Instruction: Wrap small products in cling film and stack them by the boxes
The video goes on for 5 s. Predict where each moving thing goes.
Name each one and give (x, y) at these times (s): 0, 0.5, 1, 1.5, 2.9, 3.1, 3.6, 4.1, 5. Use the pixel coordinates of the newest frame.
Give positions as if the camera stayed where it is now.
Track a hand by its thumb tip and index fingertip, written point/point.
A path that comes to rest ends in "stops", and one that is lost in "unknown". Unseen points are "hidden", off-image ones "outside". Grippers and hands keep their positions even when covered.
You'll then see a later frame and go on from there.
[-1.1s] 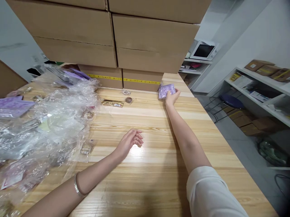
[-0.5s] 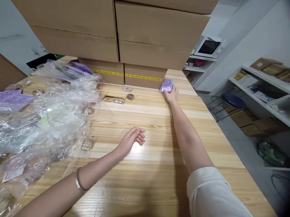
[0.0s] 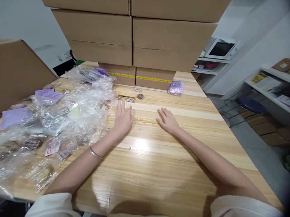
pair of small pink and white boxes: hidden hidden (138, 119) (141, 126) (125, 126) stops
clear cling film sheet: hidden hidden (148, 136) (161, 142) (167, 140) (165, 134) (165, 133) (165, 140) (154, 154)
left hand: (131, 116)/(132, 110) (133, 119)/(138, 114) (158, 145)/(161, 141) (144, 132)/(146, 124) (148, 122)/(137, 124) (139, 118)/(134, 122) (140, 124)/(139, 126) (132, 114)/(131, 111) (150, 137)/(151, 132)
right hand: (157, 118)/(159, 109) (158, 120)/(154, 117) (144, 123)/(143, 119) (155, 133)/(151, 126) (177, 110)/(186, 97) (186, 104)/(183, 104) (172, 114)/(168, 112) (192, 128)/(208, 112) (154, 131)/(154, 118)

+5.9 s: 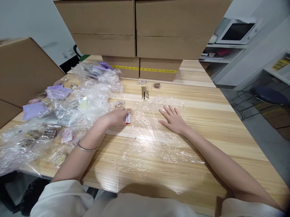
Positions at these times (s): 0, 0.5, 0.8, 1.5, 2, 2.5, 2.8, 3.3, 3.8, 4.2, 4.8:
pair of small pink and white boxes: (127, 118) (158, 125) (160, 128) (163, 131) (164, 130) (168, 129) (168, 129) (164, 130) (165, 131) (164, 127) (165, 126)
clear cling film sheet: (154, 136) (154, 136) (154, 136) (154, 136) (162, 123) (169, 117) (165, 116) (166, 115) (168, 115) (166, 115) (164, 114)
left hand: (128, 125)/(131, 113) (158, 134)/(162, 112) (160, 133)/(162, 112) (157, 162)/(154, 148) (146, 141)/(148, 141) (161, 136)/(167, 129) (164, 147)/(168, 137) (161, 135)/(159, 126) (159, 136)/(161, 127) (160, 130)/(158, 123) (159, 132)/(162, 125)
right hand: (159, 121)/(159, 110) (153, 130)/(154, 115) (157, 127)/(156, 118) (161, 138)/(158, 125) (159, 154)/(164, 138) (178, 123)/(175, 122) (174, 120)/(174, 117) (162, 134)/(161, 126) (165, 136)/(163, 129) (166, 131)/(164, 126) (165, 130)/(165, 120)

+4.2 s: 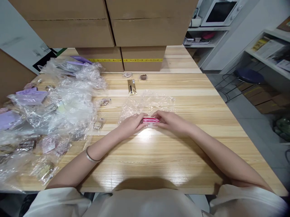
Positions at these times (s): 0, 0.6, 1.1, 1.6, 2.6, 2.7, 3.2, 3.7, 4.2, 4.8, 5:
pair of small pink and white boxes: (151, 121) (152, 120) (150, 121) (149, 117) (149, 117) (148, 117) (147, 113) (146, 115) (150, 114) (153, 107) (167, 81)
clear cling film sheet: (149, 108) (148, 108) (148, 112) (148, 111) (147, 115) (147, 115) (147, 113) (148, 114) (150, 112) (153, 107) (167, 81)
left hand: (148, 124)/(147, 117) (148, 126)/(150, 118) (147, 123)/(144, 123) (146, 122)/(146, 116) (147, 121)/(147, 114) (145, 121)/(146, 112) (142, 117)/(142, 108) (147, 115)/(147, 108) (150, 115)/(148, 109) (142, 110)/(142, 106) (131, 103)/(133, 102)
right hand: (154, 124)/(152, 119) (154, 123)/(153, 113) (154, 123)/(156, 125) (152, 122)/(150, 116) (153, 117)/(150, 112) (154, 114)/(151, 112) (150, 118)/(148, 109) (154, 119)/(146, 111) (151, 117)/(149, 103) (154, 108)/(155, 104) (168, 80)/(169, 81)

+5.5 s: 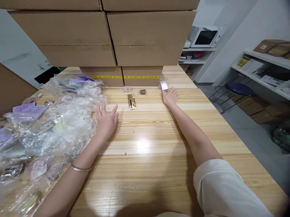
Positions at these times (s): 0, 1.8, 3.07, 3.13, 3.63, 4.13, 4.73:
clear cling film sheet: hidden (173, 105) (164, 120) (164, 120) (162, 121) (150, 129) (147, 133)
gold foil sachets: (132, 101) (132, 101) (132, 101) (132, 101) (137, 107) (143, 115) (152, 129)
left hand: (118, 114)/(117, 106) (139, 123)/(139, 109) (137, 122)/(142, 117) (134, 118)/(139, 115) (132, 106)/(136, 103) unknown
right hand: (164, 91)/(172, 89) (201, 86)/(189, 91) (173, 107)/(170, 108) (172, 108)/(170, 108) (172, 108)/(171, 109) (168, 128)/(171, 135) (170, 138)/(161, 128)

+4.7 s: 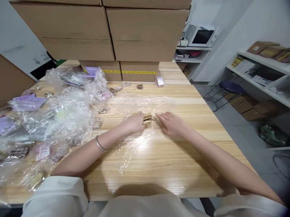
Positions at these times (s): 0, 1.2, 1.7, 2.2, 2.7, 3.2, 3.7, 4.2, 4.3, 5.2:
clear cling film sheet: (143, 124) (153, 122) (148, 121) (148, 120) (149, 118) (145, 120) (145, 119) (146, 115) (145, 115) (148, 113)
gold foil sachets: (147, 119) (151, 126) (144, 125) (144, 125) (144, 125) (142, 124) (148, 125) (148, 125) (148, 125) (150, 123)
left hand: (146, 126)/(144, 120) (152, 132)/(157, 124) (127, 104)/(122, 102) (130, 110)/(126, 107) (119, 105)/(119, 100) (139, 142)/(141, 142) (125, 140)/(128, 141) (119, 123)/(122, 120) (115, 125)/(117, 123) (146, 132)/(151, 120)
right hand: (163, 127)/(155, 118) (164, 103)/(167, 93) (174, 105)/(173, 100) unknown

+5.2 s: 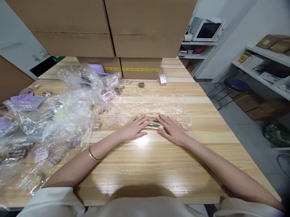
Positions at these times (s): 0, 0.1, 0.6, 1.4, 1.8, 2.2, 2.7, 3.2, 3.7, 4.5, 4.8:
clear cling film sheet: (150, 113) (150, 113) (150, 113) (150, 117) (151, 115) (153, 115) (153, 114) (153, 119) (154, 120) (152, 123) (153, 124)
left hand: (147, 133)/(153, 121) (143, 130)/(151, 120) (136, 124)/(147, 120) (121, 123)/(125, 124) (127, 117)/(126, 107) (144, 127)/(150, 120) (129, 121)/(131, 123) (128, 114)/(128, 113) (136, 126)/(143, 122) (141, 127)/(136, 130) (139, 128)/(128, 132)
right hand: (158, 132)/(154, 117) (160, 132)/(157, 117) (160, 129)/(155, 119) (177, 124)/(174, 125) (177, 117)/(177, 106) (163, 128)/(157, 118) (180, 124)/(174, 123) (176, 126)/(173, 115) (171, 132)/(165, 124) (160, 133)/(156, 120) (156, 138)/(152, 124)

